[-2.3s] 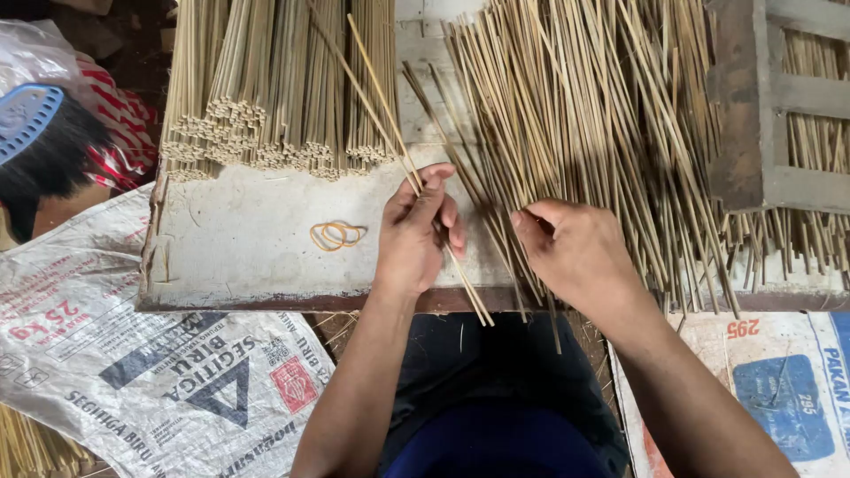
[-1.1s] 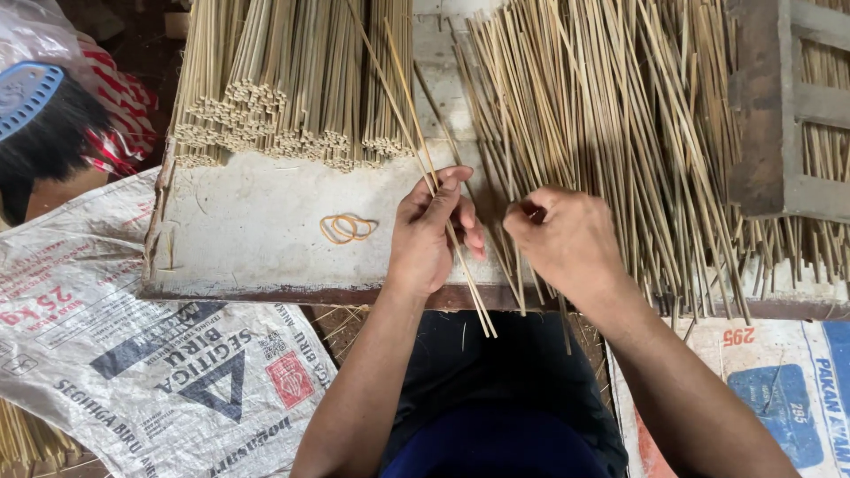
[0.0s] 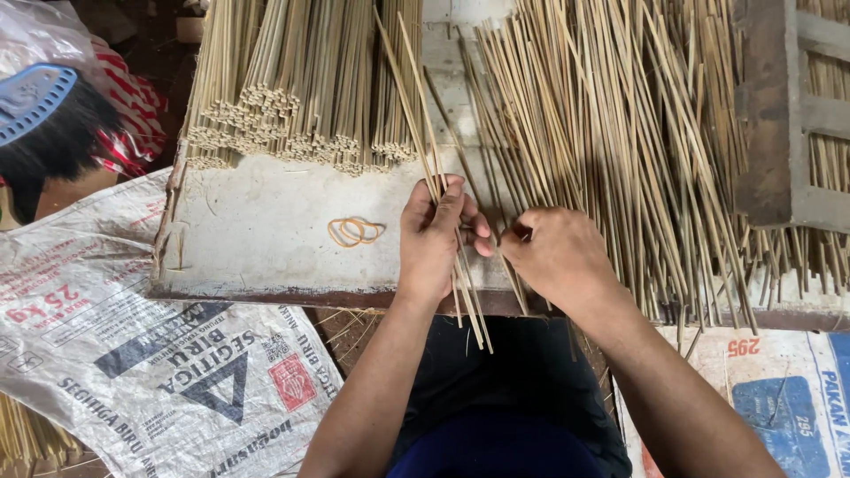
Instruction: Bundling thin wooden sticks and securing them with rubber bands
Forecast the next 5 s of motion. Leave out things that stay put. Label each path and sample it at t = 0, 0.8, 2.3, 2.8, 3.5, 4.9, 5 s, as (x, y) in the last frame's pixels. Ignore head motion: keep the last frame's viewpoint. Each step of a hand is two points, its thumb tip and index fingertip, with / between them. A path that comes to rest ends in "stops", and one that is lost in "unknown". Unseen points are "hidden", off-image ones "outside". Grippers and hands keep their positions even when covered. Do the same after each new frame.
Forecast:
bunch of thin wooden sticks: (437, 186) (460, 194) (476, 196) (477, 195) (472, 195) (480, 192) (481, 195)
single thin wooden stick: hidden hidden (566, 205) (652, 255) (543, 231) hidden hidden
left hand: (454, 183)/(463, 183) (478, 179)/(482, 183) (497, 175)/(498, 181) (500, 177)/(501, 192) (472, 161)/(502, 172) (494, 169)/(496, 180) (498, 183)/(492, 183)
right hand: (503, 248)/(513, 256) (523, 245)/(536, 233) (565, 224)/(572, 235) (656, 264)/(678, 308) (538, 254)/(540, 257) (547, 252)/(545, 270) (557, 225)/(564, 254)

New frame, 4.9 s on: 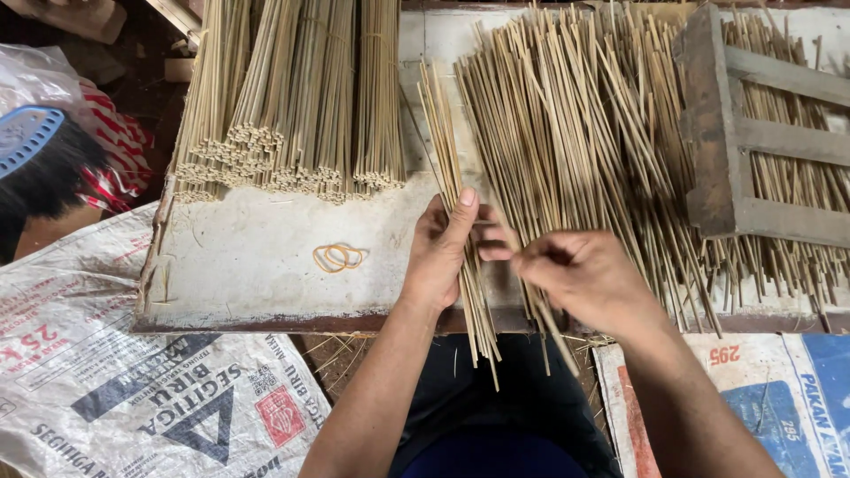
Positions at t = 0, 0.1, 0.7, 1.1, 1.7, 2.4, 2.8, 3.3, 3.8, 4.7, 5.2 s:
bunch of thin wooden sticks: (458, 215) (460, 217) (458, 217) (458, 216) (484, 159) (459, 156) (452, 192) (456, 192) (451, 208) stops
left hand: (469, 192)/(473, 203) (475, 205)/(470, 206) (479, 203)/(477, 205) (478, 197)/(477, 207) (521, 138)/(507, 155) (493, 156)/(489, 182) (480, 160)/(475, 183) (480, 164)/(485, 174) (478, 185)/(476, 191) (470, 183)/(469, 190) (467, 186)/(463, 192)
right hand: (522, 268)/(522, 286) (530, 242)/(538, 269) (541, 227)/(539, 241) (546, 253)/(539, 268) (473, 372)/(466, 341) (467, 295)/(500, 314) (495, 256)/(532, 249) (538, 220)/(532, 231) (502, 241)/(530, 232) (523, 224)/(531, 250) (502, 237)/(522, 239)

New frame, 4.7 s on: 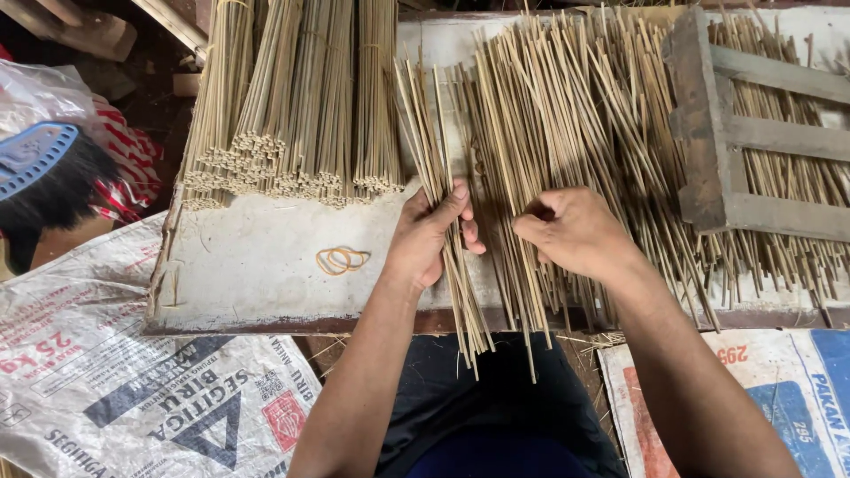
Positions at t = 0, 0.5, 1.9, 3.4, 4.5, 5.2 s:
right hand: (520, 224)/(527, 249) (500, 238)/(520, 239) (519, 218)/(516, 228) (503, 266)/(522, 267) (514, 249)/(516, 274) (513, 264)/(525, 277)

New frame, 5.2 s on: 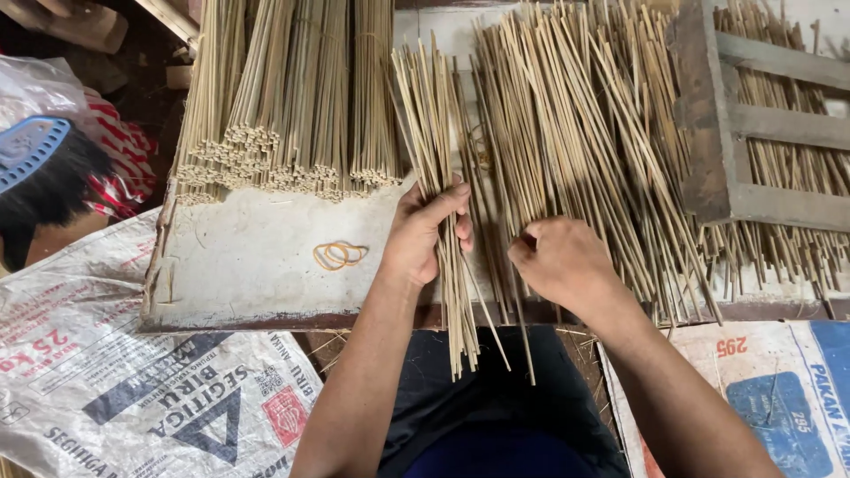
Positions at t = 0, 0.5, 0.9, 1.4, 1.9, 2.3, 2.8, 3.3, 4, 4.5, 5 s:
bunch of thin wooden sticks: (442, 208) (442, 206) (443, 206) (451, 204) (438, 204) (438, 202) (441, 204) (438, 206) (457, 200) (501, 156) (506, 89)
left hand: (471, 187)/(460, 186) (468, 187)/(459, 185) (468, 186)/(459, 184) (443, 176)/(448, 190) (466, 192)/(457, 180) (466, 193)/(457, 180) (472, 191)/(458, 189) (465, 186)/(453, 188) (492, 169)/(472, 168) (543, 137)/(520, 135) (575, 70)/(573, 100)
right hand: (512, 257)/(525, 270) (540, 254)/(537, 260) (514, 308)/(528, 319) (485, 236)/(493, 248) (478, 248)/(498, 237) (500, 222)/(509, 242) (495, 223)/(489, 235) (469, 210)/(486, 230) (490, 240)/(497, 256) (561, 190)/(567, 207) (470, 224)/(477, 145)

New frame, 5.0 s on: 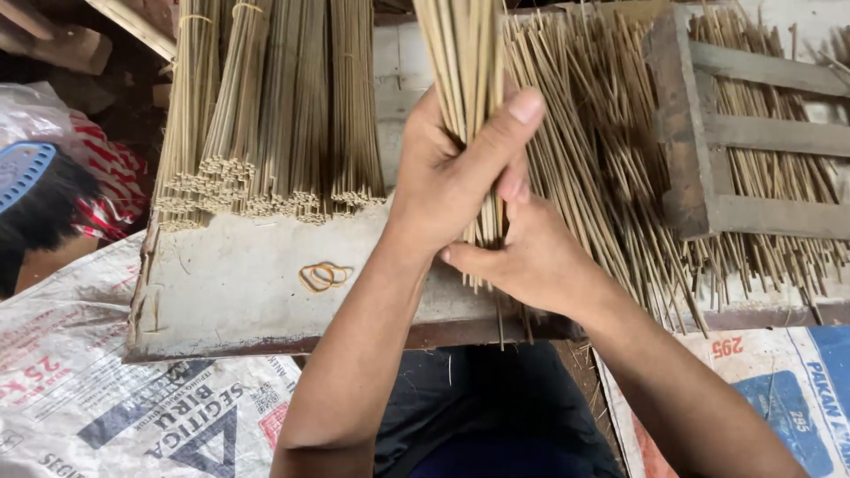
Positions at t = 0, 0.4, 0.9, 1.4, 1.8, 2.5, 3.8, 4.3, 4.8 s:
bunch of thin wooden sticks: (473, 119) (489, 118) (440, 165) (429, 166) (466, 186) (476, 186) (472, 186) stops
left hand: (532, 109)/(534, 135) (542, 196)/(524, 193) (482, 150)/(471, 164) (473, 157)/(465, 161) (503, 176)/(496, 179) (508, 178)/(506, 177) (509, 175)/(503, 180) (501, 166)/(491, 186) (503, 164)/(495, 183)
right hand: (447, 249)/(452, 169) (433, 231)/(433, 207) (511, 245)/(516, 242) (489, 247)/(501, 253) (560, 211)/(584, 202) (589, 175)/(601, 188) (550, 194)/(549, 216) (563, 223)/(571, 227) (566, 190)/(569, 198)

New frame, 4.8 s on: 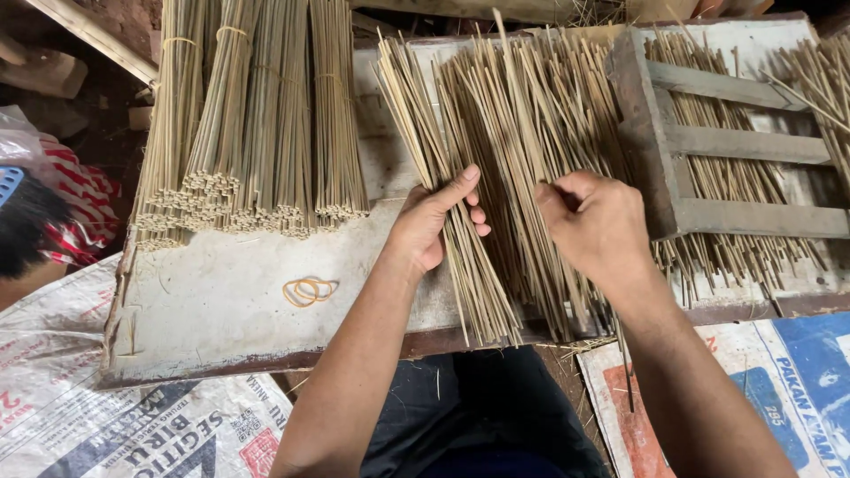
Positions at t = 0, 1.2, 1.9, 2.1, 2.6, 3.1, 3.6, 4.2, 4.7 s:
right hand: (540, 194)/(544, 202) (525, 193)/(533, 204) (541, 210)/(549, 208) (549, 200)/(560, 203) (521, 190)/(522, 194) (539, 212)/(545, 209) (474, 229)/(476, 229) (531, 220)/(540, 226) (536, 210)/(539, 211)

